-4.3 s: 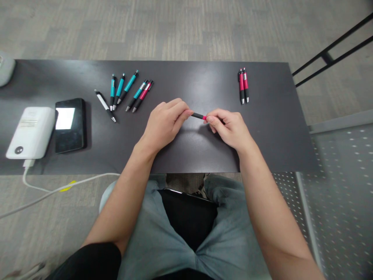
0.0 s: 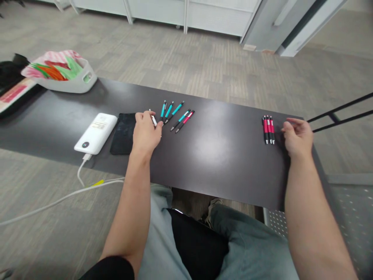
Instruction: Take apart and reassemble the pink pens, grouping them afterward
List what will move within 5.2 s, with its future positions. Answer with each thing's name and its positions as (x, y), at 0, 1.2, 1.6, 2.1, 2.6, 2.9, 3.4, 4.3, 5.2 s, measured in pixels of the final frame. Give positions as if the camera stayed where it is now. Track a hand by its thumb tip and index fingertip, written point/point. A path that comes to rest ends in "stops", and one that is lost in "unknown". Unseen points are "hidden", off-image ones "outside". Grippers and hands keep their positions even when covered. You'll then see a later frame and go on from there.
white pen with black grip: (154, 121) (155, 118) (155, 120) (188, 112) (248, 141) (262, 147) (262, 147) (231, 144) (181, 122)
left hand: (158, 123)/(156, 114) (160, 122)/(161, 123) (156, 133)/(158, 129) (186, 126)/(184, 116) (236, 155)/(235, 148) (241, 147)/(229, 145) (243, 140)/(225, 145) (163, 119)/(162, 113) (163, 115)/(161, 113)
right hand: (281, 127)/(288, 122) (289, 125)/(292, 121) (295, 121)/(291, 122) (335, 114)/(316, 127) (248, 139)/(257, 125) (268, 137)/(270, 126) (271, 137)/(271, 126) (234, 130)/(232, 124) (180, 115)/(178, 113)

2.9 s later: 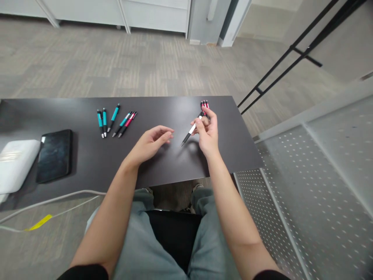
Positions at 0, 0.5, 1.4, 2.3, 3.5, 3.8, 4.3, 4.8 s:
white pen with black grip: (193, 128) (196, 128) (172, 133) (129, 126) (131, 123) (131, 123) (121, 123) (121, 123)
teal pen with black grip: (100, 123) (100, 123) (99, 119) (94, 118) (78, 124) (70, 124) (102, 119) (158, 137)
left hand: (176, 133)/(174, 134) (176, 126)/(171, 135) (105, 128)/(103, 122) (100, 124)/(98, 122) (84, 123)/(55, 105) (79, 123)/(43, 106) (115, 123)/(94, 106) (164, 137)/(163, 139)
right hand: (194, 119)/(200, 109) (199, 118)/(203, 108) (169, 120)/(173, 115) (125, 119)/(124, 117) (129, 120)/(127, 111) (128, 118)/(128, 109) (113, 126)/(127, 128) (165, 131)/(177, 139)

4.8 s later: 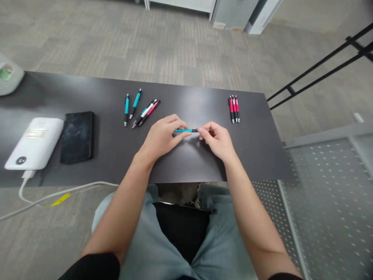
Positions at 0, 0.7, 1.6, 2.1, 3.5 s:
teal pen with black grip: (184, 131) (198, 135) (187, 135) (187, 134) (147, 124)
left hand: (189, 132)/(187, 133) (199, 135)/(196, 139) (191, 137)/(187, 136) (188, 137)/(186, 136) (151, 125)/(149, 127)
right hand: (194, 126)/(201, 135) (213, 127)/(217, 140) (197, 137)/(202, 141) (196, 138)/(199, 138) (181, 135)/(176, 134)

